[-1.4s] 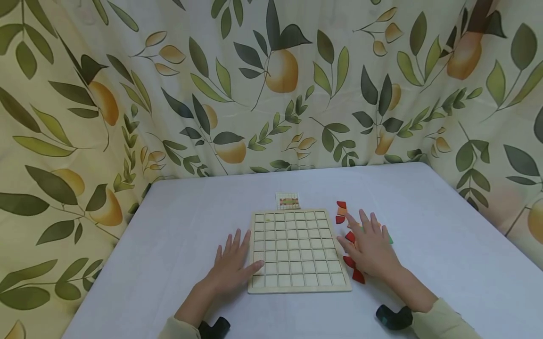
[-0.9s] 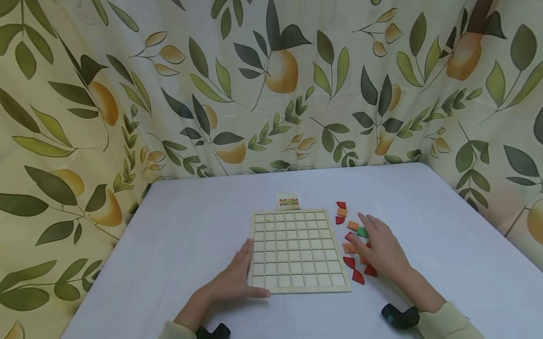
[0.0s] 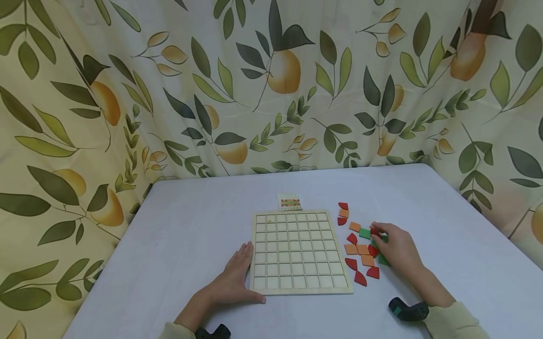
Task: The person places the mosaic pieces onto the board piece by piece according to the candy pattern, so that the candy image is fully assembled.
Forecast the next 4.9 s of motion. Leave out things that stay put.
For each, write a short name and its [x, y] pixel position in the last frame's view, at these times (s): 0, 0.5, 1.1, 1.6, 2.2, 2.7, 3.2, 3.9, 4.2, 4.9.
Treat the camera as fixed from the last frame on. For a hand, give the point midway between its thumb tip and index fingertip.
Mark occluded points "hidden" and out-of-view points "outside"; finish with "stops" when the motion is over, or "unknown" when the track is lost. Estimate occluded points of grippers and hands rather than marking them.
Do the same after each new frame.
red quarter-circle mosaic piece: [374, 231] [373, 231] [372, 231] [372, 229] [373, 230] [370, 227] [357, 228] [340, 231] [334, 233] [330, 234]
right hand: [381, 232] [380, 231] [381, 229] [377, 230] [381, 232] [379, 227] [365, 228] [350, 231] [343, 232] [339, 233]

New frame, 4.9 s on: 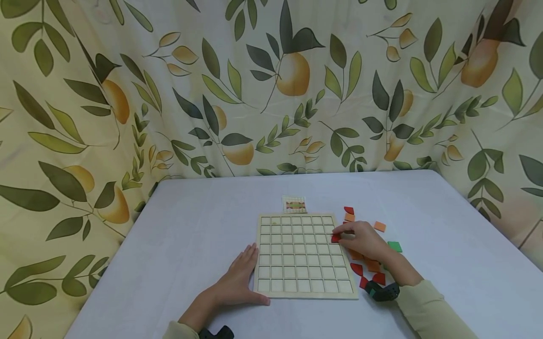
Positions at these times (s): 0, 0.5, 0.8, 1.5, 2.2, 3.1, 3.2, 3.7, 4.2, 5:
right hand: [344, 237] [344, 236] [345, 235] [344, 236] [344, 236] [346, 234] [347, 234] [358, 228] [367, 226] [383, 223]

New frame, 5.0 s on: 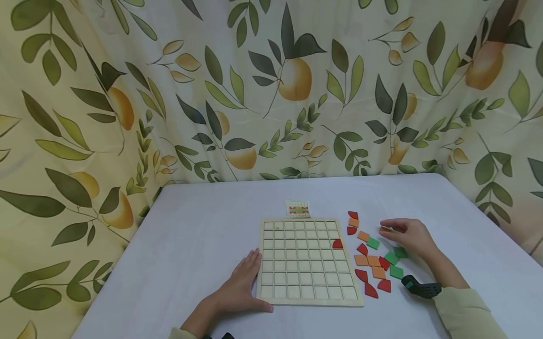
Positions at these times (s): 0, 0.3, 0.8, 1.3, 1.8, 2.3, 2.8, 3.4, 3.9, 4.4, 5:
orange square mosaic piece: [384, 231] [384, 230] [384, 231] [384, 231] [379, 230] [367, 233] [358, 237] [348, 244] [343, 250] stops
right hand: [388, 227] [391, 229] [393, 231] [394, 231] [388, 230] [376, 231] [366, 235] [357, 242] [352, 249] stops

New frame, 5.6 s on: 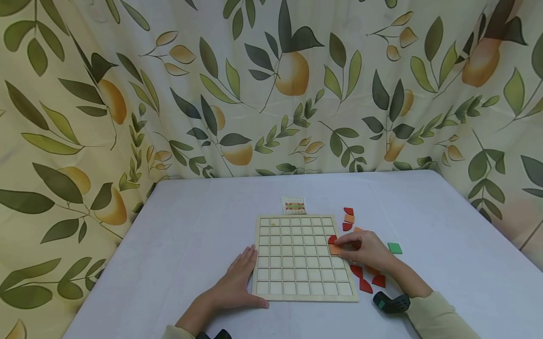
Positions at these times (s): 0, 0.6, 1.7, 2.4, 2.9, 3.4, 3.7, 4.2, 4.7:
right hand: [345, 248] [344, 249] [359, 245] [377, 252] [384, 258] [388, 263] stops

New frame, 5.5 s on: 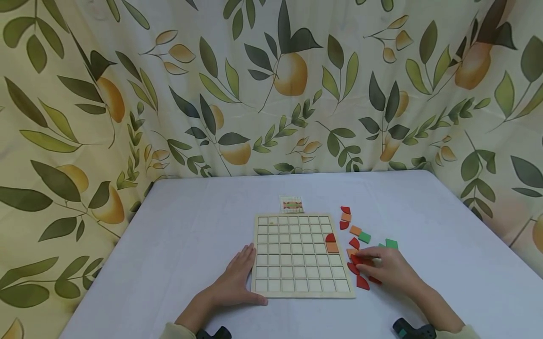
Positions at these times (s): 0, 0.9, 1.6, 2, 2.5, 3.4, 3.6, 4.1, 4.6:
red quarter-circle mosaic piece: [356, 259] [341, 259] [337, 258] stops
right hand: [363, 260] [348, 260] [345, 260] [346, 260] [345, 260] [345, 260] [345, 260] [352, 250] [355, 237]

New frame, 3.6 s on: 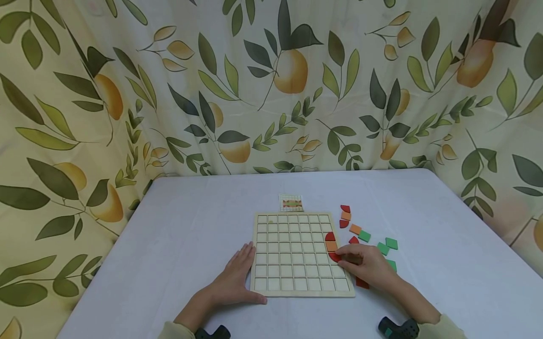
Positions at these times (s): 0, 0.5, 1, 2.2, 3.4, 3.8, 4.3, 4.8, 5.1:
red quarter-circle mosaic piece: [344, 223] [344, 223] [344, 223] [344, 223] [344, 224] [345, 224] [345, 223] [340, 223] [331, 227]
right hand: [344, 259] [352, 249] [355, 236] [351, 222] [352, 222] [352, 222] [352, 222] [346, 222] [337, 225]

